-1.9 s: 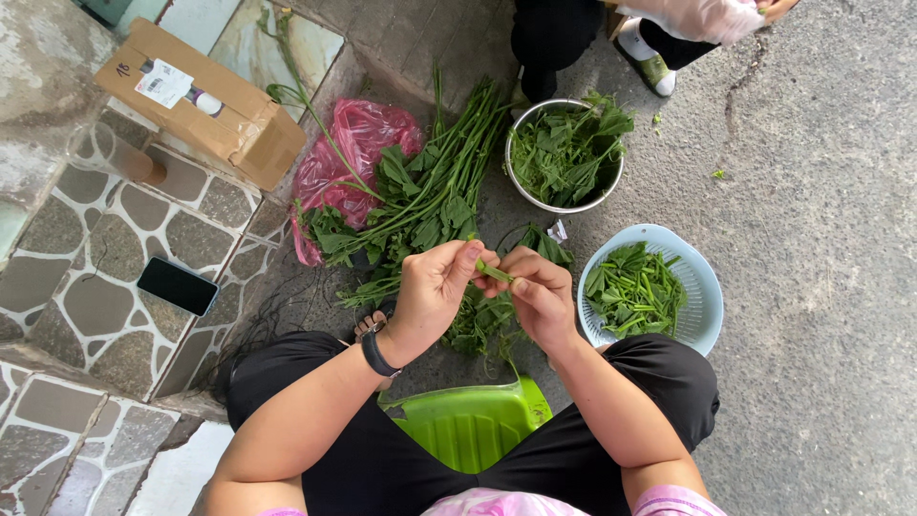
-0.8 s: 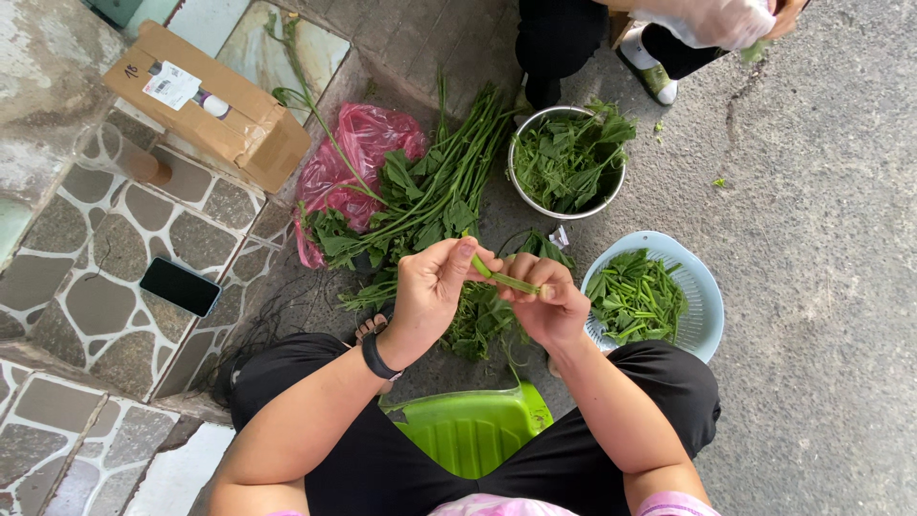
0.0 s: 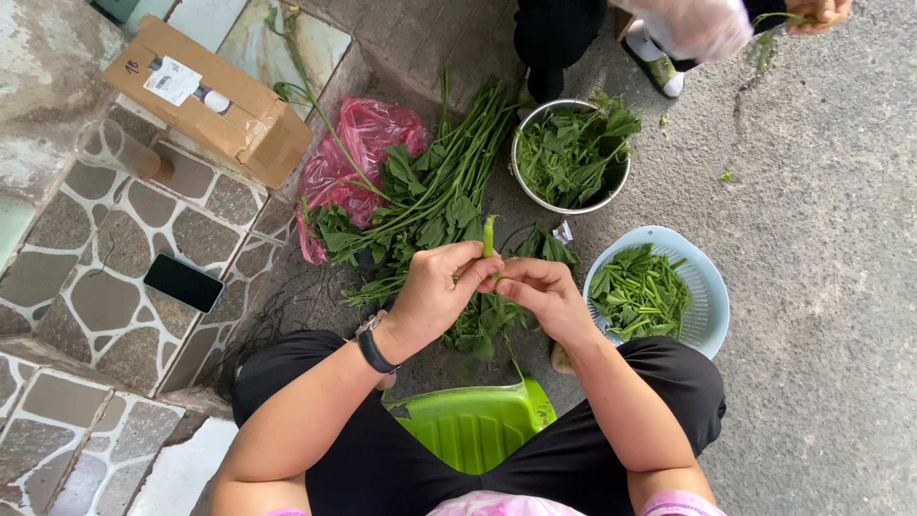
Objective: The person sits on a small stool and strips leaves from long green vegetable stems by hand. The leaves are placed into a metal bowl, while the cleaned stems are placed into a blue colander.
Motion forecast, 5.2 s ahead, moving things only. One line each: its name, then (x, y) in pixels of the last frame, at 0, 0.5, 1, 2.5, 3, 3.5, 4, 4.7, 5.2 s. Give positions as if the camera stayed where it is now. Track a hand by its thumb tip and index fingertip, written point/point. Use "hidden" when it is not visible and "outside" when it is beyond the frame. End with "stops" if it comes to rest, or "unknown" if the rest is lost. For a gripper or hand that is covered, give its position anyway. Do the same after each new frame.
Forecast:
long leafy green stem: (489, 244) (479, 239) (504, 258) (503, 250) (511, 279) (496, 278) (499, 280) (493, 274) (479, 261)
left hand: (496, 255)/(495, 265) (492, 247)/(491, 257) (509, 274)/(507, 255) (503, 269)/(510, 255) (485, 270)/(526, 258) (486, 273)/(511, 249) (492, 266)/(509, 262) (478, 249)/(491, 260) (455, 224)/(484, 252)
right hand: (492, 285)/(487, 279) (505, 292)/(501, 294) (495, 282)/(490, 288) (499, 292)/(504, 289) (547, 294)/(540, 287) (498, 287)/(490, 281) (503, 293)/(497, 288) (526, 311)/(513, 309) (540, 324)/(527, 326)

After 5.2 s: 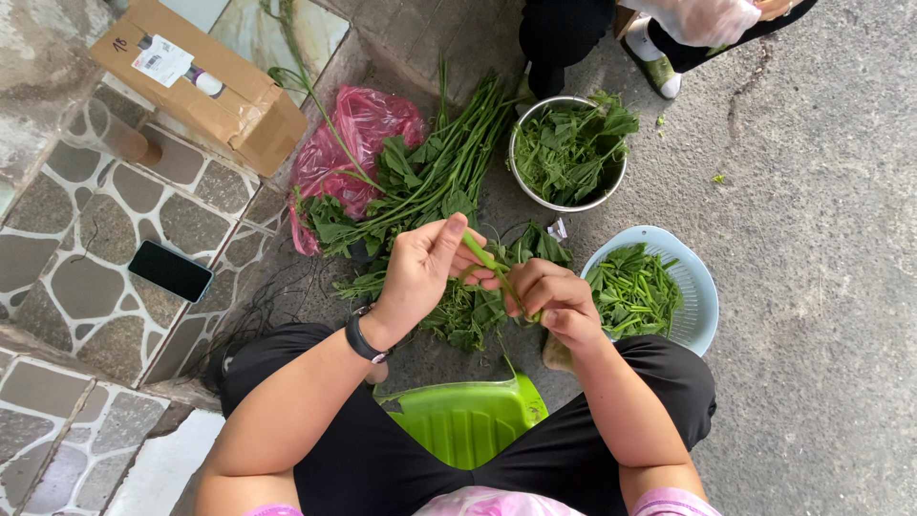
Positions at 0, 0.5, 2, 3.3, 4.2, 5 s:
long leafy green stem: (480, 254) (490, 261) (514, 290) (511, 282) (504, 274) (502, 268)
left hand: (457, 215)/(484, 245) (491, 247)/(503, 258) (510, 289)/(522, 278) (499, 279)/(515, 273) (514, 282)/(520, 279) (510, 272)/(491, 296)
right hand: (540, 319)/(526, 320) (514, 283)/(521, 255) (524, 287)/(520, 270) (518, 295)/(509, 290) (509, 286)/(515, 297) (513, 304)/(512, 306)

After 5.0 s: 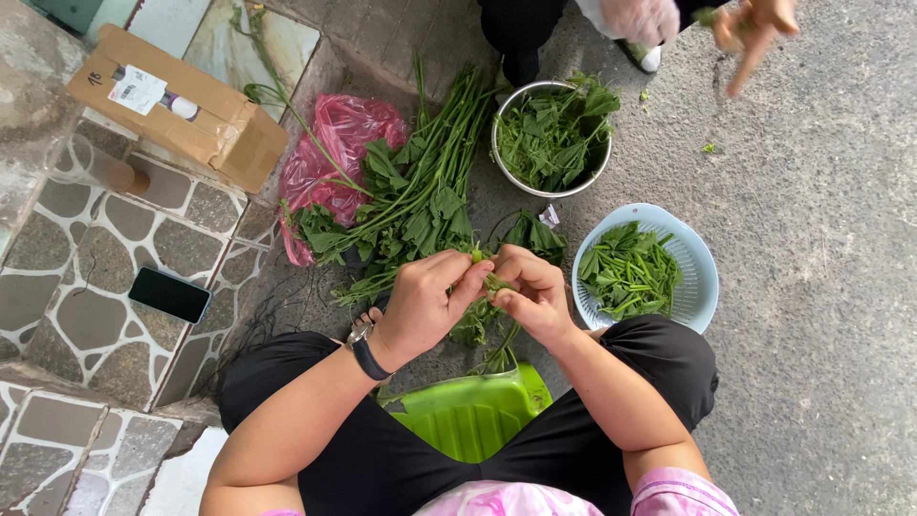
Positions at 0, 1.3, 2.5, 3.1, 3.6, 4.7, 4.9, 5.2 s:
long leafy green stem: (480, 261) (469, 254) (478, 254) (474, 233) (464, 231) (473, 221) stops
left hand: (487, 264)/(472, 289) (474, 252)/(468, 276) (490, 262)/(480, 266) (482, 248)/(480, 253) (469, 243)/(472, 249) (479, 241)/(473, 252) (475, 239)/(470, 252) (476, 244)/(478, 233)
right hand: (494, 295)/(495, 298) (496, 291)/(493, 294) (475, 281)/(486, 291) (475, 278)/(492, 289) (473, 286)/(475, 291) (479, 284)/(482, 285) (484, 293)/(489, 293) (480, 292)/(473, 268)

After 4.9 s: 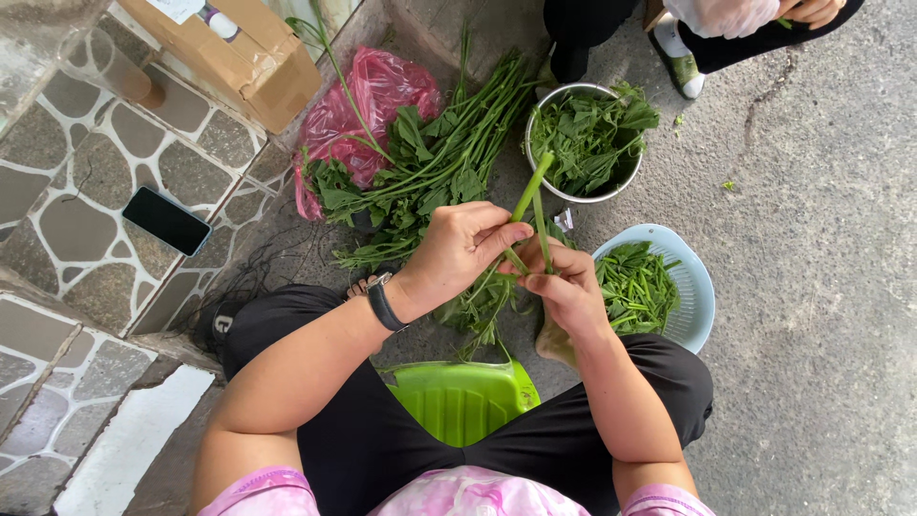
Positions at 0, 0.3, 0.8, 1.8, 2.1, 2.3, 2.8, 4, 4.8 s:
long leafy green stem: (523, 204) (521, 210) (545, 244) (508, 225) (482, 211) (448, 200) (413, 191) (509, 212) (459, 179)
left hand: (525, 226)/(515, 239) (526, 231)/(528, 220) (522, 246)/(558, 218) (513, 236)/(522, 239) (469, 175)/(494, 197) (397, 129)/(430, 152) (360, 110)/(389, 128) (533, 239)/(534, 222) (457, 156)/(472, 174)
right hand: (519, 282)/(522, 283) (516, 280)/(512, 255) (558, 265)/(565, 227) (523, 271)/(523, 273) (562, 251)/(557, 253) (576, 237)/(571, 236) (535, 251)/(531, 245) (511, 242)/(501, 237) (513, 246)/(501, 237)

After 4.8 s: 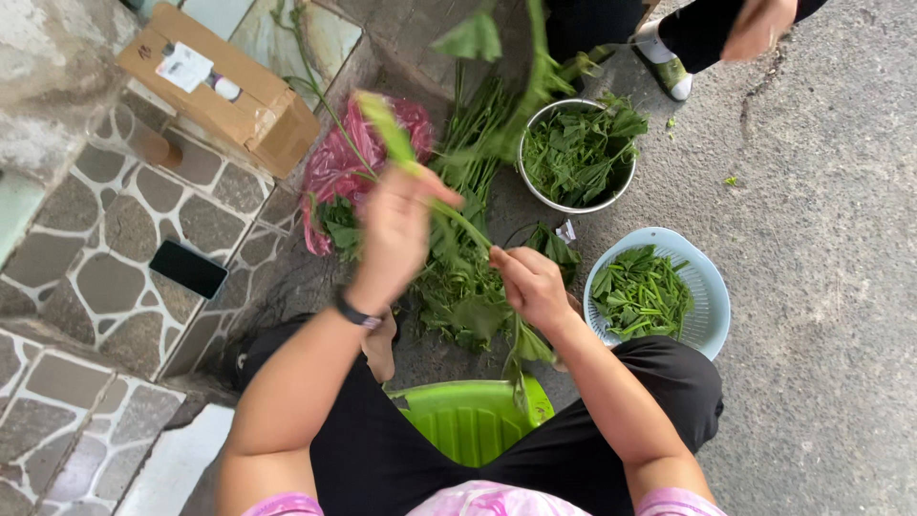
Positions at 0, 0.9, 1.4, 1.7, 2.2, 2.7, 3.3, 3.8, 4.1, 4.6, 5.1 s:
long leafy green stem: (437, 205) (369, 203) (531, 258) (521, 248) (524, 262) (420, 207) (503, 259) (519, 284) (524, 288) (526, 306) (528, 311)
left hand: (426, 185)/(441, 200) (364, 157)/(374, 138) (525, 264)/(536, 252) (508, 250)/(525, 243) (505, 257)/(531, 257) (406, 157)/(422, 144) (504, 267)/(512, 253) (518, 297)/(522, 278) (522, 303)/(525, 286) (527, 317)/(530, 303) (527, 324)/(530, 309)
right hand: (500, 263)/(488, 256) (506, 264)/(498, 234) (558, 256)/(550, 244) (602, 250)/(603, 219) (557, 286)/(553, 286) (559, 374)/(554, 377) (527, 262)/(523, 245) (518, 284)/(522, 270) (523, 300)/(527, 277) (547, 311)/(541, 291) (568, 303)/(555, 286)

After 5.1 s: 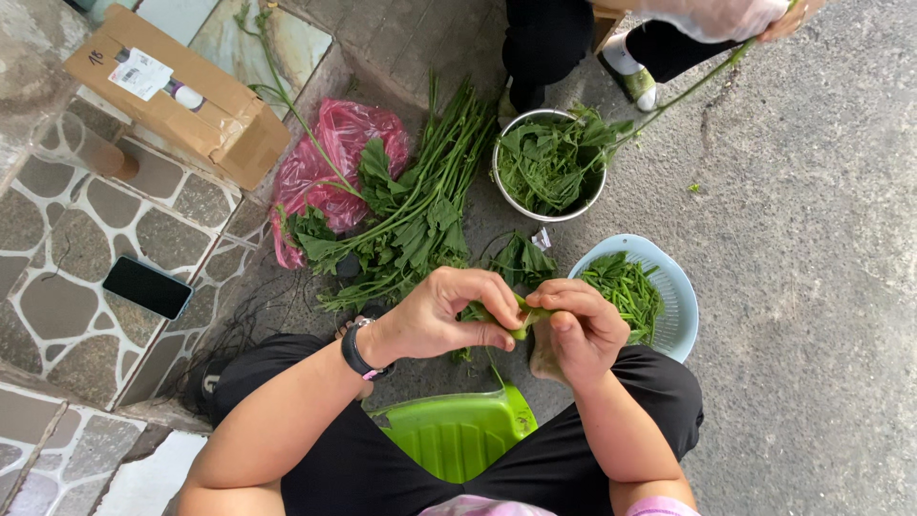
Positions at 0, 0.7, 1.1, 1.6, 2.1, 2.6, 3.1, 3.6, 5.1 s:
long leafy green stem: (517, 328) (517, 347) (495, 288) (513, 300) (510, 297) (481, 272) (381, 229) (345, 209) (487, 306)
short green stem piece: hidden (557, 271) (645, 251) hidden hidden hidden hidden hidden hidden
left hand: (517, 342)/(521, 327) (517, 359)/(527, 347) (492, 302)/(498, 285) (509, 303)/(512, 296) (510, 295)/(516, 291) (468, 236)/(480, 243) (284, 132)/(311, 135) (277, 129)/(287, 130) (468, 312)/(482, 285)
right hand: (557, 319)/(543, 301) (571, 276)/(571, 260) (642, 255)/(647, 236) (520, 305)/(519, 281) (510, 296)/(512, 301) (506, 302)/(501, 306) (653, 499)/(635, 506) (545, 371)/(545, 373) (486, 340)/(485, 313)

